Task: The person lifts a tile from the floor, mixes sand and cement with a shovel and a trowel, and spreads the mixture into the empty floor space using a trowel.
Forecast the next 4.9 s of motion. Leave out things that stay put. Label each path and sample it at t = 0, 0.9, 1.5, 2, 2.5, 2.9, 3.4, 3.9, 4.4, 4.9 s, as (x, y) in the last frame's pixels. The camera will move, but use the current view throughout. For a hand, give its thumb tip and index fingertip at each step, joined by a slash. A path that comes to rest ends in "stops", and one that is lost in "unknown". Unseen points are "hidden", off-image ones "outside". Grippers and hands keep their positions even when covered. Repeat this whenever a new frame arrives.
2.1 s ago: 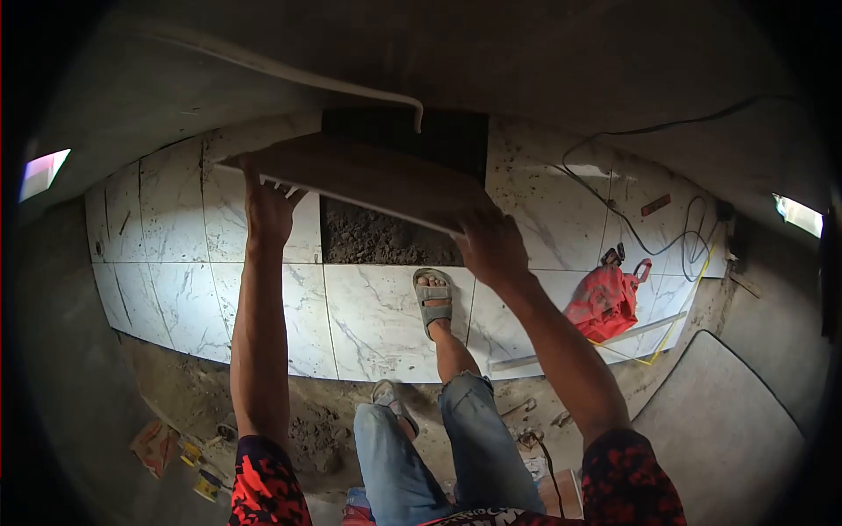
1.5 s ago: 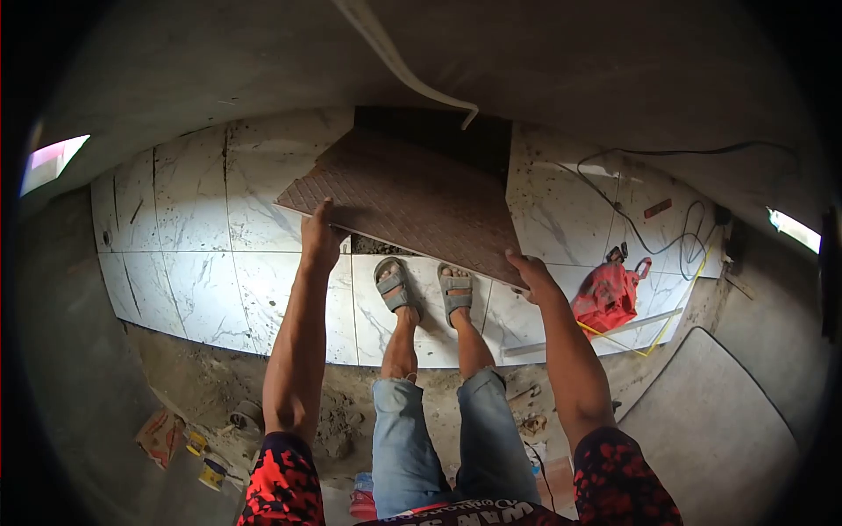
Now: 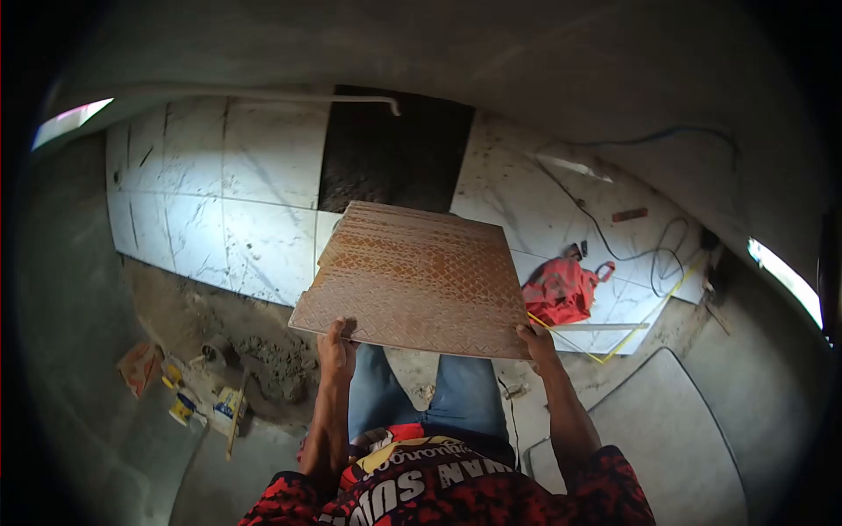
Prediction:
white marble-patterned tile with brown back: (414, 279) (508, 209) (542, 195) (578, 177) (578, 157) (577, 149) (565, 132) stops
left hand: (342, 316)/(347, 312) (486, 199)/(478, 190) (533, 176)/(512, 160) (552, 132)/(535, 126) (562, 102)/(549, 100) (564, 109)/(533, 102) (372, 317)/(369, 311) (356, 381)/(338, 370) (315, 403)/(326, 395) (361, 435)/(369, 429)
right hand: (518, 325)/(515, 320) (591, 281)/(588, 290) (625, 254)/(626, 270) (666, 222)/(662, 232) (669, 197)/(671, 191) (673, 184)/(677, 174) (617, 222)/(624, 211) (417, 352)/(424, 333) (348, 373)/(350, 353) (335, 377)/(337, 359)

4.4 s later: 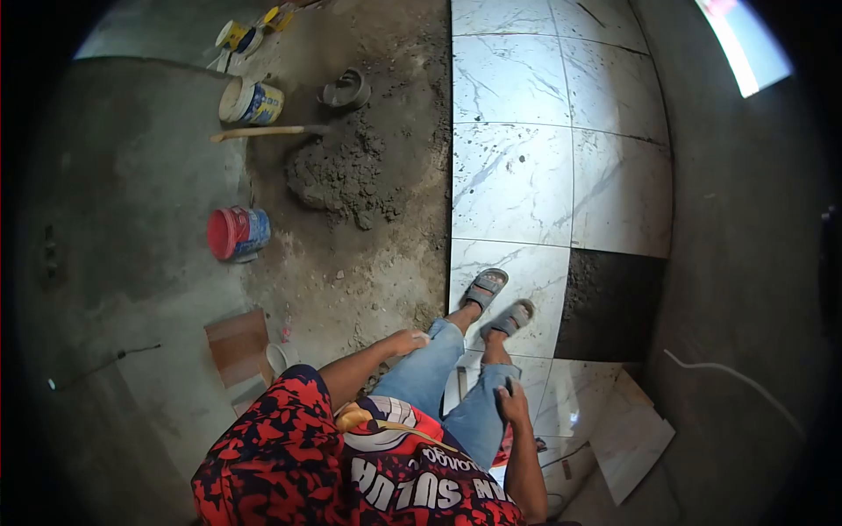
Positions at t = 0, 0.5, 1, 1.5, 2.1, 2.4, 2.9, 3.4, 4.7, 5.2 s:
wooden-handled trowel: (337, 69) (337, 69) (337, 69) (335, 72) (332, 76) (325, 76) (305, 101) (305, 219) (595, 351) (626, 331)
left hand: (429, 340)/(427, 336) (359, 363)/(367, 366) (220, 156)/(217, 151) (220, 122)/(219, 126) (214, 127)/(216, 128) (214, 126)/(216, 125) (217, 123)/(217, 123) (234, 119)/(232, 122) (466, 245)/(467, 235) (509, 223)/(500, 209)
right hand: (500, 385)/(511, 374) (482, 365)/(492, 355) (412, 273)/(421, 267) (329, 83)/(335, 75) (335, 67)/(342, 66) (334, 73)/(339, 70) (314, 106)/(323, 103) (298, 244)/(306, 247) (576, 357)/(582, 363) (626, 330)/(625, 329)

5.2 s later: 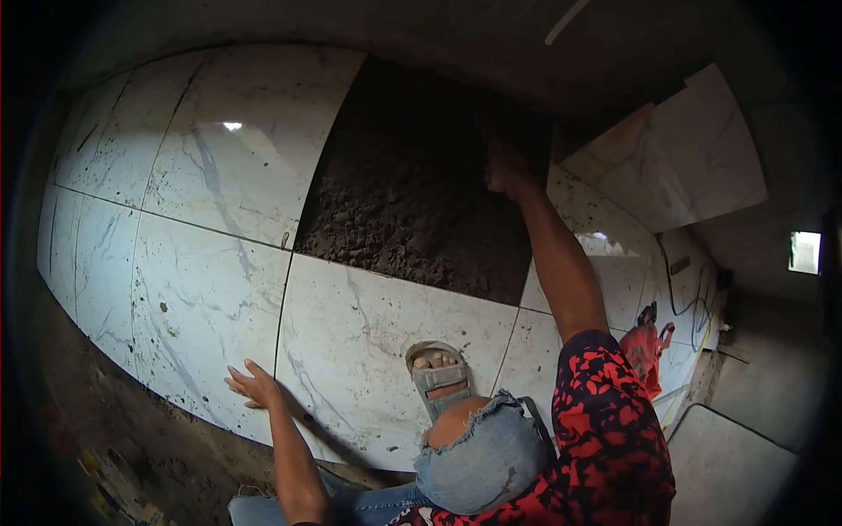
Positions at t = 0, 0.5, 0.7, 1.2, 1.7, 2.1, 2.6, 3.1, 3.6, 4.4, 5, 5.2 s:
wooden-handled trowel: (489, 142) (468, 147) (477, 140) (501, 144) (447, 112) (468, 129) (496, 152) (523, 177) stops
right hand: (488, 144)/(486, 146) (475, 142)/(472, 150) (480, 135)/(480, 141) (502, 158)/(500, 138) (449, 124)/(445, 106) (451, 136)/(451, 129) (408, 109)/(409, 101) (396, 146)/(394, 142) (292, 255)/(290, 257) (388, 194)/(383, 190) (357, 251)/(354, 252) (353, 252)/(341, 241)

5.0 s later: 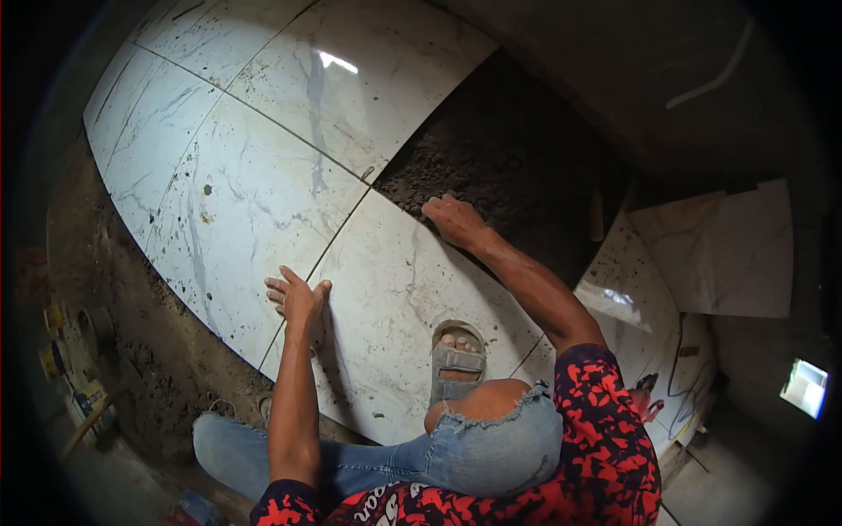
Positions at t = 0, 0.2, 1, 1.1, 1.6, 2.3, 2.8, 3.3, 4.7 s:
right hand: (434, 212)/(430, 212) (431, 210)/(425, 196) (532, 111)/(532, 105) (533, 112)/(532, 106) (547, 96)/(549, 88) (563, 132)/(566, 129) (492, 467)/(495, 471) (527, 293)/(533, 282) (492, 174)/(489, 166)

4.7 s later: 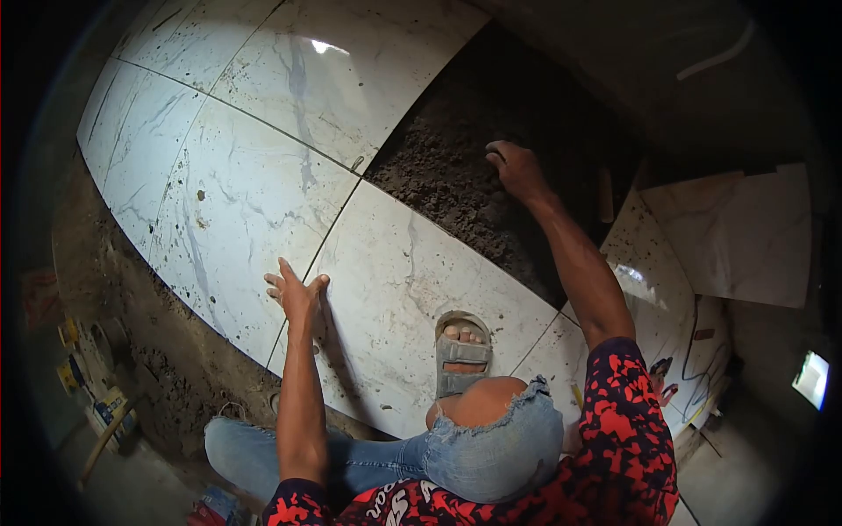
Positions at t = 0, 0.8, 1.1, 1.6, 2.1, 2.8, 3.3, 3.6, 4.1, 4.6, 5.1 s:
wooden-handled trowel: (605, 191) (605, 191) (605, 191) (605, 191) (605, 191) (609, 171) (540, 85) (587, 116) (599, 174) (604, 162) (541, 75)
right hand: (490, 155)/(486, 146) (442, 202)/(445, 201) (572, 181)/(576, 170) (579, 197)/(580, 183) (566, 207)/(567, 196) (595, 171)/(610, 155) (546, 87)/(546, 86) (598, 119)/(595, 121) (610, 186)/(608, 184) (608, 177)/(604, 168) (551, 78)/(550, 74)

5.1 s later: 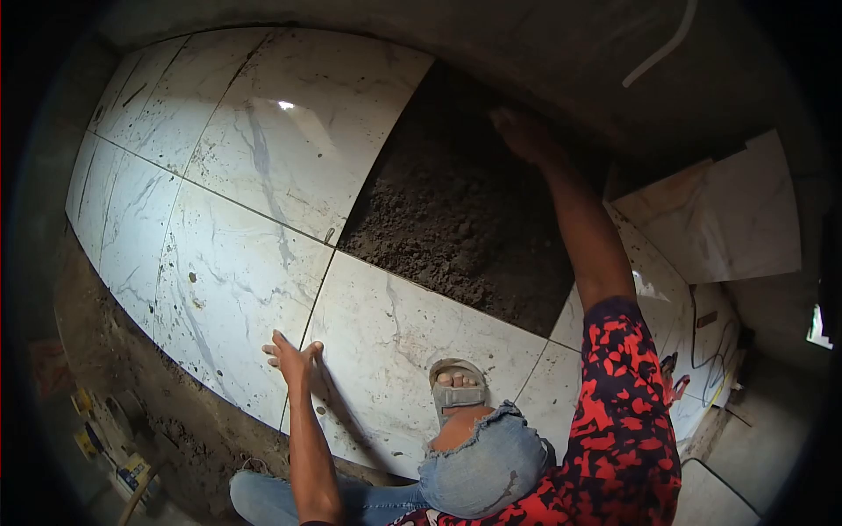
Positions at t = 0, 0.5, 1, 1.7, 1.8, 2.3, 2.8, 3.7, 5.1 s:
wooden-handled trowel: (489, 112) (474, 140) (511, 133) (468, 148) (485, 122) (486, 122) (476, 115) (529, 175) (529, 175)
left hand: (319, 344)/(272, 331) (318, 345)/(272, 331) (318, 344)/(273, 330) (318, 343)/(273, 330) (318, 343)/(273, 330) (319, 344)/(269, 323) (318, 344)/(269, 321) (318, 345)/(268, 321) (313, 308)/(330, 317)
right hand: (499, 114)/(498, 108) (481, 151)/(476, 132) (520, 144)/(520, 133) (491, 173)/(486, 153) (490, 142)/(486, 124) (490, 142)/(486, 126) (481, 112)/(485, 113) (405, 114)/(406, 103) (352, 258)/(351, 252)

